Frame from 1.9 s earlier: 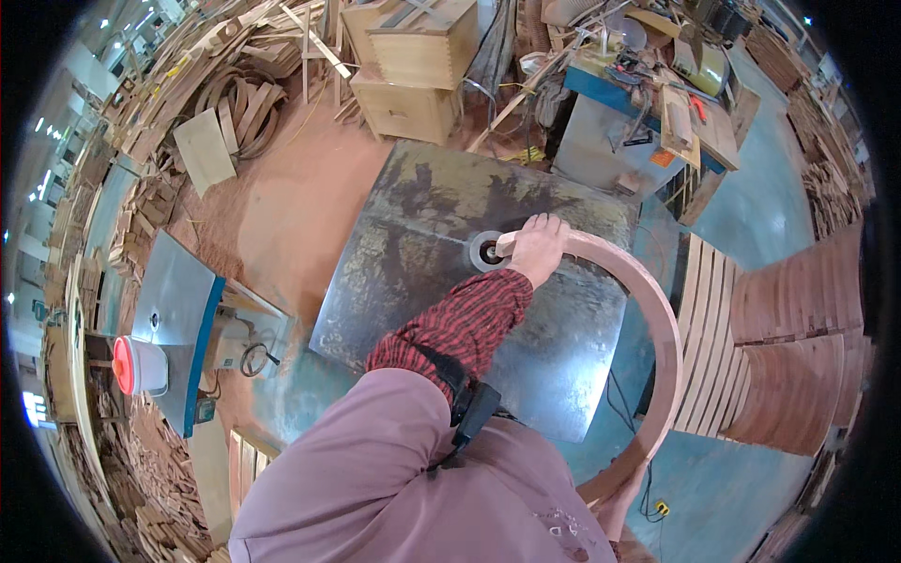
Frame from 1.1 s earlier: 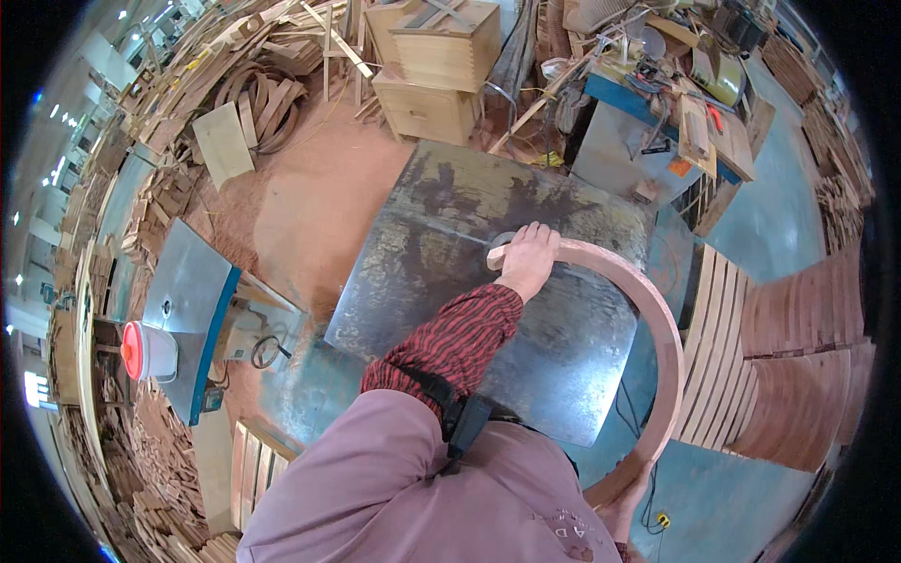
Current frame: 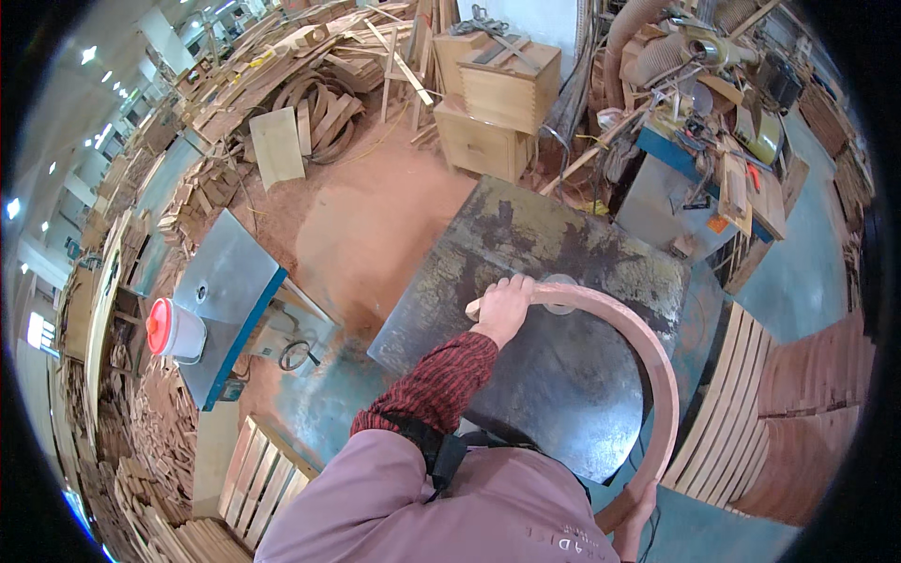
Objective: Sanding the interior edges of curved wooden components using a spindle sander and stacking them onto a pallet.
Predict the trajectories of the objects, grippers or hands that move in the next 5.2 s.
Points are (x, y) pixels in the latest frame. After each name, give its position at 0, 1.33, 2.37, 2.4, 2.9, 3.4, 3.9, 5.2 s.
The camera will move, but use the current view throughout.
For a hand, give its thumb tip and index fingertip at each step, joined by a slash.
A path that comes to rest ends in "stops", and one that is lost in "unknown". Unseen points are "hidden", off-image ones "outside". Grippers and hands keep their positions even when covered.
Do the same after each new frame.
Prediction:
curved wooden piece: (652, 352) (575, 300) (546, 283) (546, 284) (552, 289) (541, 283) (537, 282) (449, 228)
left hand: (526, 297)/(524, 289) (430, 306)/(425, 301) (410, 293)/(398, 294) (417, 289)/(402, 289) (445, 290)/(430, 289) (415, 297)/(400, 299) (407, 304)/(388, 307) (329, 312)/(316, 327)
right hand: (659, 482)/(642, 479) (644, 413)/(640, 413) (625, 405)/(635, 390) (623, 414)/(636, 397) (630, 444)/(642, 426) (630, 416)/(640, 396) (628, 403)/(640, 382) (544, 269)/(547, 249)

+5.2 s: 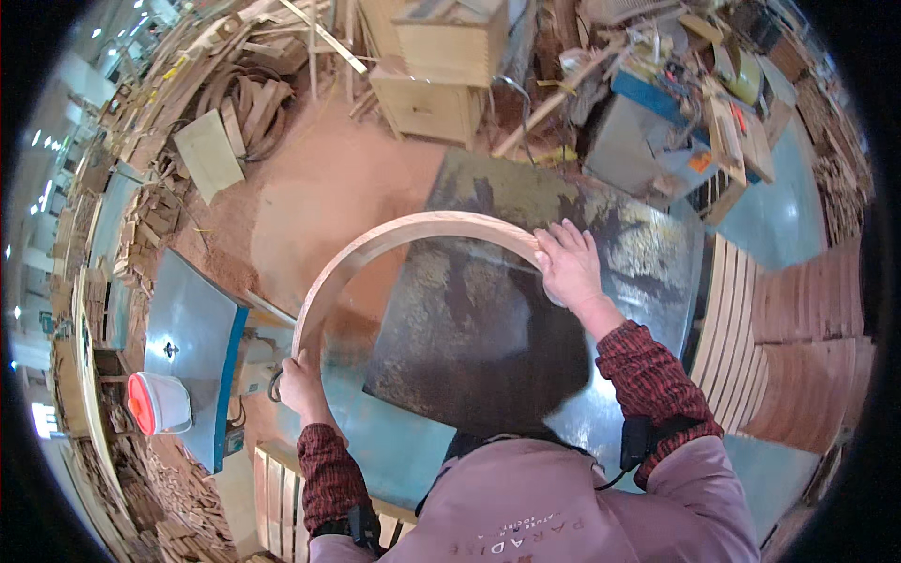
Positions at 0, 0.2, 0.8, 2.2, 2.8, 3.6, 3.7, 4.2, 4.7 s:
curved wooden piece: (420, 225) (397, 201) (356, 292) (523, 323) (574, 267) (705, 354) (718, 374) (762, 449) (789, 477)
left hand: (305, 351)/(297, 370) (297, 335)/(291, 354) (276, 406)/(266, 401) (506, 442)/(538, 388) (570, 333)/(635, 332) (732, 406)/(724, 393) (741, 411)/(729, 389) (753, 459)/(748, 451) (775, 474)/(773, 469)
right hand: (542, 256)/(541, 231) (518, 220)/(518, 204) (443, 257)/(450, 283) (585, 467)/(583, 443) (670, 446)/(649, 430) (655, 488)/(651, 483) (670, 498)/(667, 495) (717, 560)/outside unknown

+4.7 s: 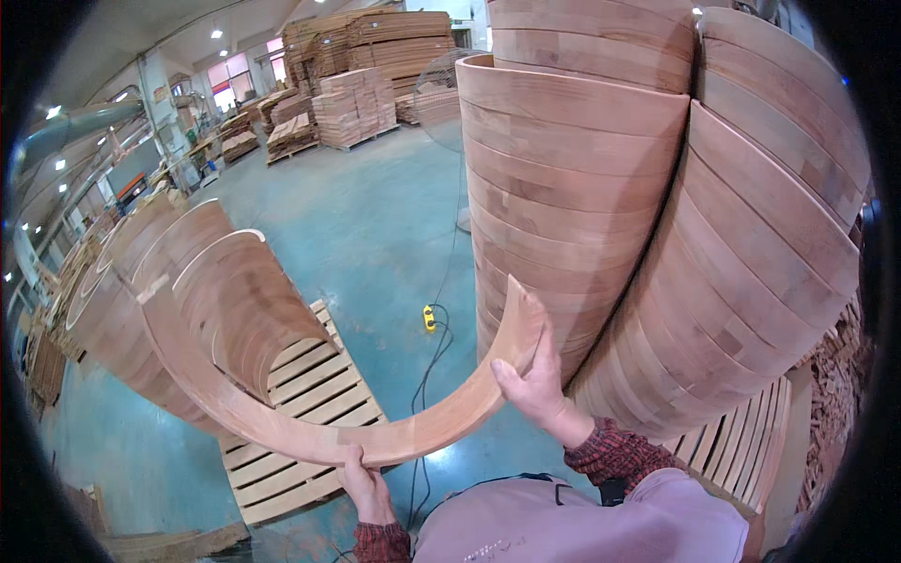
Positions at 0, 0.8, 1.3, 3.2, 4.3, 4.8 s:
curved wooden piece: (338, 445) (459, 201) (538, 59) (597, 71) hidden hidden
left hand: (355, 447)/(350, 438) (420, 195)/(449, 198) (461, 59)/(451, 59) (469, 102)/(445, 85) (418, 376)/(408, 372) (374, 390)/(366, 391)
right hand: (498, 365)/(525, 313) (579, 148)/(602, 158) (641, 15)/(643, 39) (645, 119)/(647, 124) (586, 203)/(588, 177) (448, 255)/(443, 234)

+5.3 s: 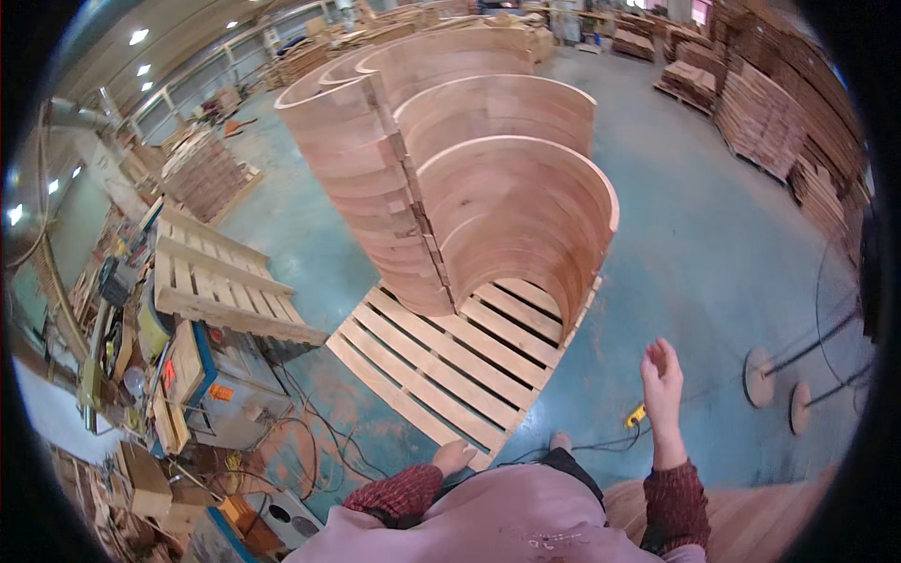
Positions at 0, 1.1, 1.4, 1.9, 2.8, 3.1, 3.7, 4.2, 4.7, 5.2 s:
curved wooden piece: (535, 148) (532, 144) (526, 174) (421, 373) outside outside outside outside outside outside
left hand: (476, 451)/(465, 447) (490, 515)/(486, 525) (458, 538)/(462, 543) (398, 539)/(393, 536) outside outside outside outside outside outside
right hand: (649, 364)/(658, 341) (607, 224)/(609, 228) (615, 241)/(613, 246) (573, 368)/(573, 369) (331, 514)/(357, 526) (265, 522)/(271, 517) (267, 540)/(255, 526) (285, 551)/(284, 536) outside/(295, 547) outside/(300, 551)

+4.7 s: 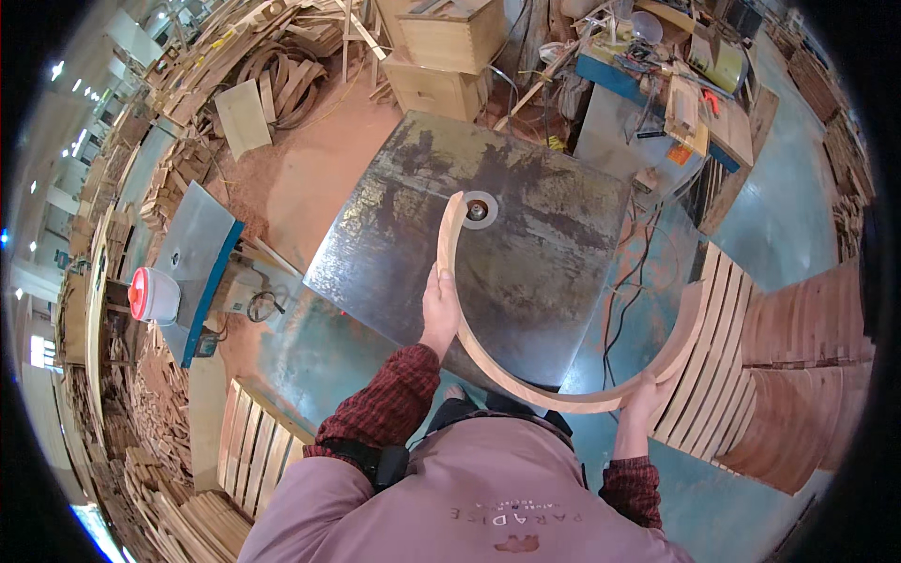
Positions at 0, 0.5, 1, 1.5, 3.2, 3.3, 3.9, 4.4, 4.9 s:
curved wooden piece: (542, 400) (535, 396) (531, 392) (526, 376) (521, 262) (520, 260) (472, 221) (437, 224) (424, 240)
left hand: (444, 272)/(442, 262) (453, 265)/(451, 252) (458, 253)/(451, 241) (460, 237)/(459, 222) (459, 135)/(457, 142) (458, 132)/(457, 141) (390, 134)/(394, 137) (352, 159)/(356, 163) (321, 190)/(330, 191)
right hand: (648, 374)/(672, 361) (649, 380)/(670, 370) (642, 384)/(666, 373) (637, 380)/(663, 370) (621, 272)/(649, 274) (620, 268)/(648, 269) (579, 195)/(603, 189) (547, 175)/(566, 168) (518, 171)/(540, 161)

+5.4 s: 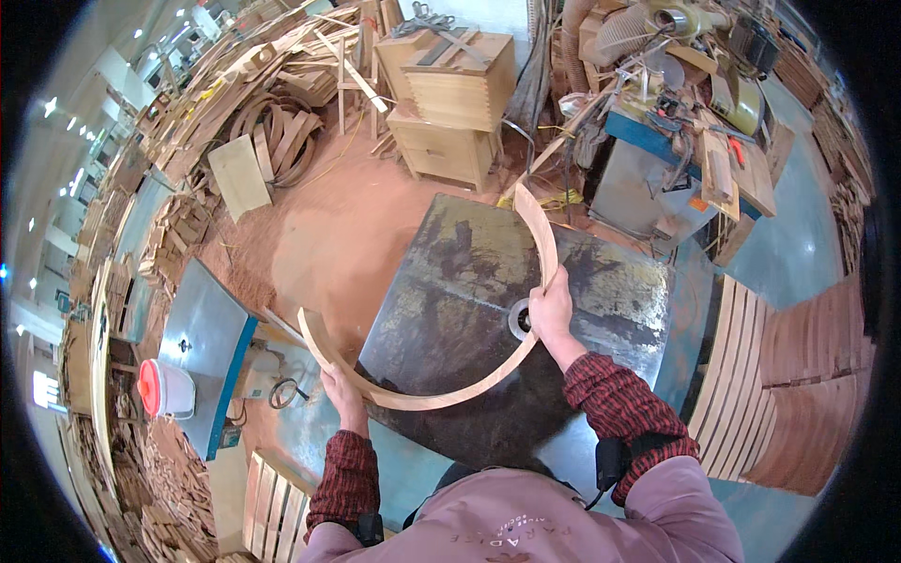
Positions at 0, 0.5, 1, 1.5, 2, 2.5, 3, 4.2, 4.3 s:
curved wooden piece: (458, 397) (452, 434) (456, 434) (447, 449) (432, 469) (423, 488) (270, 367) (686, 439) (685, 436)
left hand: (332, 364)/(332, 357) (499, 411)/(480, 383) (504, 419)/(480, 421) (479, 453)/(459, 449) (453, 478)/(434, 471) (435, 495)/(419, 489) (320, 458)/(328, 429) (606, 386)/(621, 362) (604, 371)/(618, 344)
right hand: (541, 289)/(559, 266) (532, 325)/(546, 301) (524, 258)/(535, 227) (535, 288)/(545, 259) (541, 334)/(559, 304) (529, 359)/(546, 334) (455, 457)/(460, 410) (639, 549)/(647, 532) (637, 551)/(646, 534)

